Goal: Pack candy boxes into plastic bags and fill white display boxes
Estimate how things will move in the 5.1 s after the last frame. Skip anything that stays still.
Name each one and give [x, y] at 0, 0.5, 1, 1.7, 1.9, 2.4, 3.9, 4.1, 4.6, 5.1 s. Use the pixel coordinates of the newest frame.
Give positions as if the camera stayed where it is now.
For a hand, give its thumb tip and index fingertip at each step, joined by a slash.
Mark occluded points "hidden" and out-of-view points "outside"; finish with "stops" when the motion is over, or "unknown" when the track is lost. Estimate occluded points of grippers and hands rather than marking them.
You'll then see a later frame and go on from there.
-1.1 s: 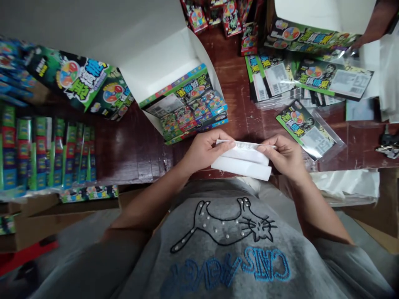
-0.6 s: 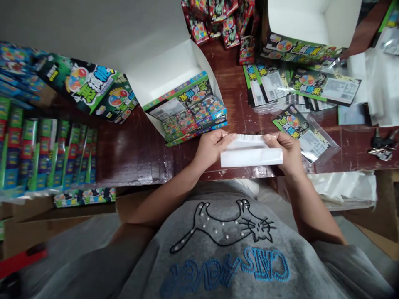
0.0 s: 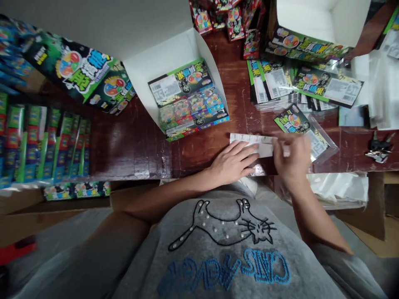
white folded cardboard insert: [260, 146] [246, 155] stops
bagged candy pack with green and black card: hidden outside outside [178, 174] [198, 182] [207, 180] [242, 178] [239, 179] [210, 164] [201, 155]
left hand: [251, 170]/[256, 156] [188, 161]/[192, 149] [43, 137]/outside [187, 156]/[171, 128] [196, 151]/[195, 147] [211, 146]/[210, 147] [244, 154]/[244, 147] [241, 156]/[242, 148] [190, 140]/[172, 125] [183, 167]/[170, 145]

